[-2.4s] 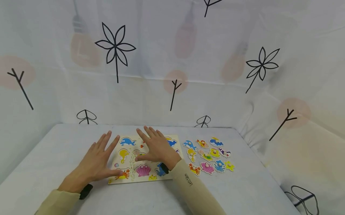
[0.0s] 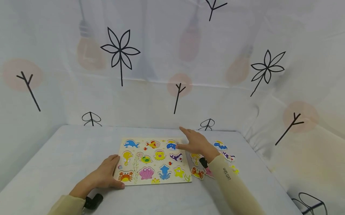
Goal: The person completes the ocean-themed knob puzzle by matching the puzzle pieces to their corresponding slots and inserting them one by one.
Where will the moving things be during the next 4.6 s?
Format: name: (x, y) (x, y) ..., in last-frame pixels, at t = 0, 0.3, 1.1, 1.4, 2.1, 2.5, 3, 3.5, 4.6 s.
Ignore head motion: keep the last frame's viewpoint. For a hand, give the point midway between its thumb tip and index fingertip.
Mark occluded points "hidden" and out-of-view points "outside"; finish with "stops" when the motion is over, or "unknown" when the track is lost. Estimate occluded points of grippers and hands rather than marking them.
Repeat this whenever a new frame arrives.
light blue dolphin puzzle piece: (193, 148) (193, 148) (193, 148) (192, 147) (192, 147) (191, 147) (185, 143) (171, 142) (137, 142)
right hand: (182, 137) (190, 139) (194, 146) (195, 148) (196, 149) (196, 147) (189, 144) (176, 143) (143, 143)

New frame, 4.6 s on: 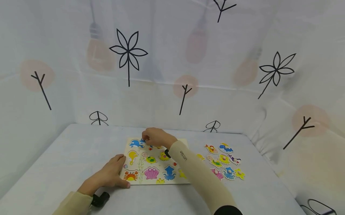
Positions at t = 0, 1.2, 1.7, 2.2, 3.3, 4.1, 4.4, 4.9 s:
light blue dolphin puzzle piece: (143, 142) (135, 144) (134, 144) (134, 144) (136, 142) stops
right hand: (149, 143) (140, 144) (138, 144) (138, 144) (164, 143) (192, 144) (196, 143) (206, 142)

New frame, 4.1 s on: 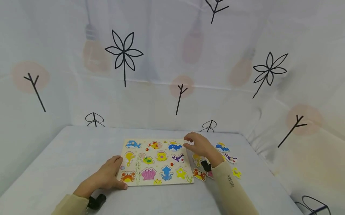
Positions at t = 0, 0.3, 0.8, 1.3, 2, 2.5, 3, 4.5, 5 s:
red and yellow fish puzzle piece: (207, 148) (207, 148) (207, 148) (207, 148) (207, 147) (208, 147) (207, 147) (187, 147) (178, 147)
right hand: (189, 144) (193, 143) (203, 142) (210, 146) (212, 149) (211, 149) (211, 149) (191, 149) (182, 148)

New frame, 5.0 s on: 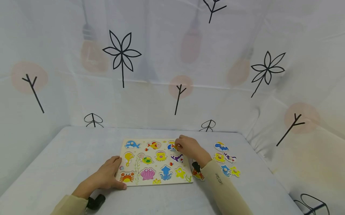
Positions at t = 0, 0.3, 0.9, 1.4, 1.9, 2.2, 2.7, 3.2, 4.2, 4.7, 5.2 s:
red and yellow fish puzzle piece: (177, 146) (167, 144) (156, 145) stops
right hand: (181, 148) (171, 146) (160, 146) (155, 145) (155, 145) (156, 145) (157, 146) (156, 146) (168, 150) (183, 154) (194, 151)

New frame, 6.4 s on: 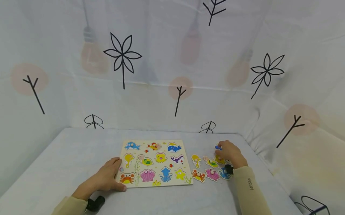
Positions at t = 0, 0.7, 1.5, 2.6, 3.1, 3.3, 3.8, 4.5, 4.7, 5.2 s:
dark blue whale puzzle piece: (219, 148) (220, 147) (220, 148) (214, 147) (202, 145) (199, 145) (189, 145) (177, 146) (174, 146) (173, 147)
right hand: (223, 151) (225, 150) (226, 149) (219, 148) (208, 146) (204, 146) (194, 146) (182, 146) (180, 147) (178, 148)

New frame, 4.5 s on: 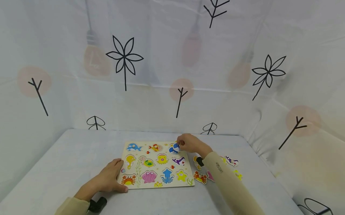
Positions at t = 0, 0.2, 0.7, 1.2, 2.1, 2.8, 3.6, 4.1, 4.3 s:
right hand: (184, 147) (181, 148) (179, 150) (178, 150) (178, 149) (185, 153) (196, 157) (199, 162) (199, 164)

